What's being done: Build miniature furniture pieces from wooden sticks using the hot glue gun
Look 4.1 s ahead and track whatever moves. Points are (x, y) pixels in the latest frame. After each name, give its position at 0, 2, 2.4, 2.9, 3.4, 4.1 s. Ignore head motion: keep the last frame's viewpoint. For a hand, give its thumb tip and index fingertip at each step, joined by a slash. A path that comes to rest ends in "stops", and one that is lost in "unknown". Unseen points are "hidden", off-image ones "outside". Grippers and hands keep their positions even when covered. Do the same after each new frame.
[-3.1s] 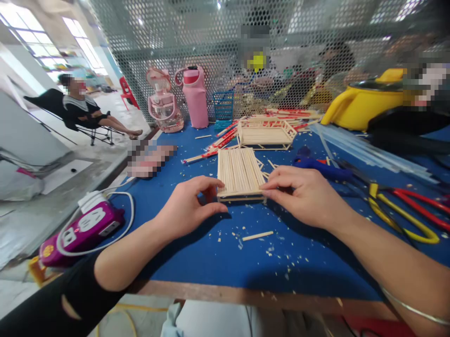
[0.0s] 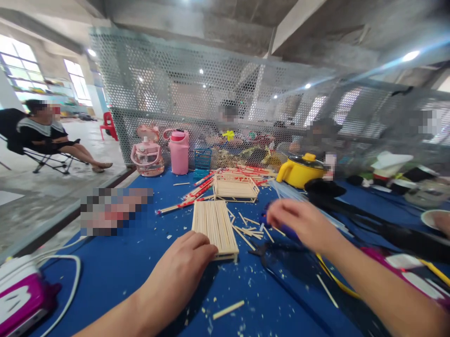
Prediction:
miniature stick bench with lattice railing: (236, 188) (216, 230) (211, 242) (217, 203) (214, 198) (220, 203)
short wooden stick: hidden hidden (162, 202) (158, 215) (142, 197) (152, 197)
right hand: (266, 199)/(264, 208) (265, 172)/(272, 207) (252, 188)/(259, 201) (252, 197)/(249, 197) (260, 175)/(257, 186) (261, 192)/(264, 192)

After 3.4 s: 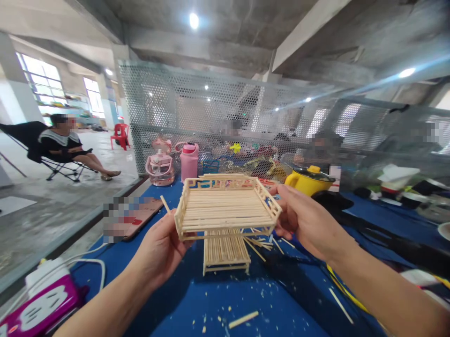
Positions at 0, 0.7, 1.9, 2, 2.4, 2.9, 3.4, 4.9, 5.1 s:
miniature stick bench with lattice railing: (226, 208) (232, 212) (246, 201) stops
short wooden stick: (166, 206) (173, 206) (201, 221) (216, 228) (228, 263) stops
left hand: (187, 211)/(192, 207) (191, 218)/(192, 206) (198, 226)/(201, 240) (207, 238)/(214, 240) (218, 261)/(224, 250) (211, 271)/(209, 256) (212, 265)/(211, 261) (211, 268)/(207, 263) (209, 263)/(209, 264)
right hand: (272, 189)/(268, 198) (274, 203)/(275, 203) (265, 186)/(265, 192) (258, 201)/(254, 199) (251, 261)/(241, 260) (247, 260)/(243, 263) (244, 261)/(241, 264) (248, 257)/(247, 260) (248, 257)/(247, 261)

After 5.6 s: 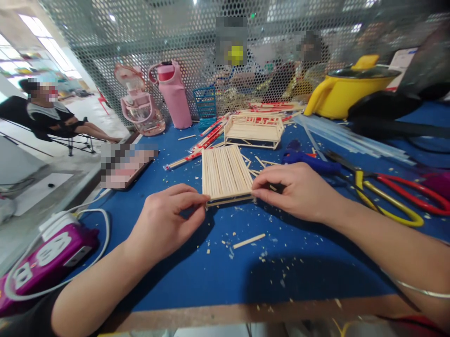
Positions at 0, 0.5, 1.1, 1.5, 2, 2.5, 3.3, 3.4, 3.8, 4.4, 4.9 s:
short wooden stick: (230, 196) (240, 194) (242, 193) (241, 191) (239, 192) (239, 193) (238, 182) (240, 193) (238, 197) (242, 198) (240, 200)
left hand: (205, 206)/(210, 201) (223, 197)/(227, 197) (229, 194)/(228, 197) (227, 194)/(227, 196) (220, 196)/(224, 195) (223, 199)/(226, 197) (220, 190)/(222, 187) (221, 198)/(224, 195) (219, 201)/(222, 201) (228, 199)/(232, 199) (226, 197)/(229, 202)
right hand: (256, 190)/(256, 194) (258, 191)/(256, 195) (260, 192)/(256, 194) (258, 188)/(254, 192) (256, 187)/(256, 195) (257, 190)/(254, 194) (257, 186)/(253, 183) (257, 193)/(255, 195) (254, 199)/(258, 204) stops

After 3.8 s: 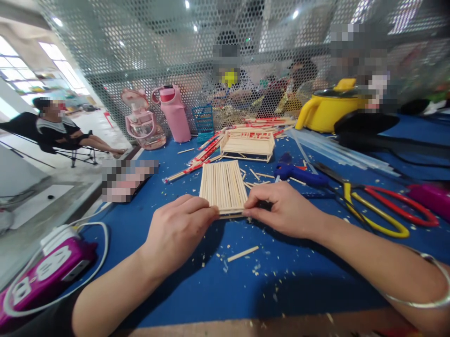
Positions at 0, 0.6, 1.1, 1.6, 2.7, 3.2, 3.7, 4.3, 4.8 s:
miniature stick bench with lattice railing: (247, 145) (247, 145) (247, 145) (247, 145) (196, 187) (198, 180) (207, 174) (241, 140) (240, 146)
left hand: (212, 213)/(216, 213) (221, 211)/(225, 211) stops
right hand: (246, 211)/(249, 216) (246, 211)/(250, 214) (244, 212)/(250, 215) (275, 128)/(274, 139) (255, 141)/(245, 143) (256, 142)/(253, 151) (254, 140)/(258, 149) (266, 136)/(267, 139) (273, 137)/(278, 140)

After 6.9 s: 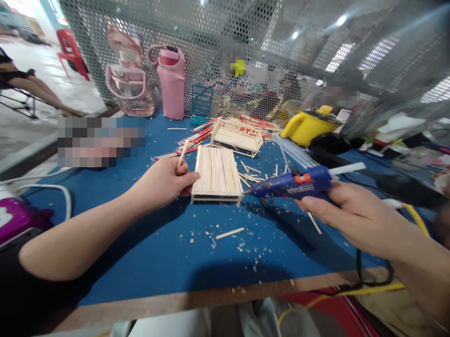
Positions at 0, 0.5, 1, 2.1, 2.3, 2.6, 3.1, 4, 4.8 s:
blue hot glue gun: (297, 183) (296, 183) (312, 179) (241, 178) (239, 180) (244, 179) (273, 184) (262, 182) (325, 168)
left hand: (201, 177)/(181, 175) (201, 176)/(182, 175) (200, 176)/(181, 173) (196, 173)/(176, 170) (197, 174)/(176, 170) (197, 173)/(177, 170) (198, 174)/(178, 171) (199, 174)/(178, 172) (197, 164)/(178, 171)
right hand: (301, 202)/(296, 210) (302, 202)/(304, 214) (304, 201)/(299, 209) (244, 196)/(237, 192) (245, 197)/(238, 193) (249, 196)/(241, 192) (274, 200)/(269, 201) (266, 199)/(258, 196) (320, 182)/(314, 173)

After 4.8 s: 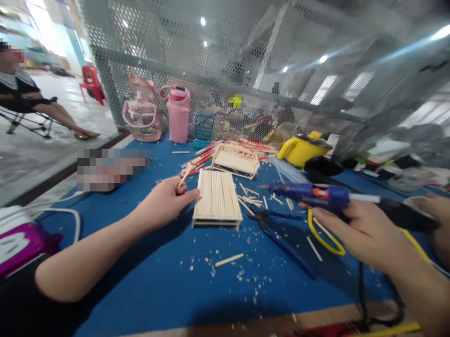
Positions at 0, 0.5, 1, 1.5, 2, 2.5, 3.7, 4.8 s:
short wooden stick: (185, 177) (200, 174) (222, 203) (235, 215) (229, 216) (217, 216) stops
blue hot glue gun: (314, 195) (269, 159) (251, 173) stops
left hand: (199, 189)/(181, 195) (195, 178)/(194, 186) (213, 204)/(213, 196) (222, 218)/(225, 213) (210, 202)/(210, 188) (191, 207)/(185, 217) (200, 221)/(201, 208) (202, 218)/(196, 211)
right hand: (311, 208)/(306, 198) (275, 169)/(271, 152) (258, 188)/(248, 178) (251, 218)/(249, 215) (253, 216)/(253, 219) (243, 218)/(243, 221) (240, 216)/(241, 219) (240, 215)/(240, 218)

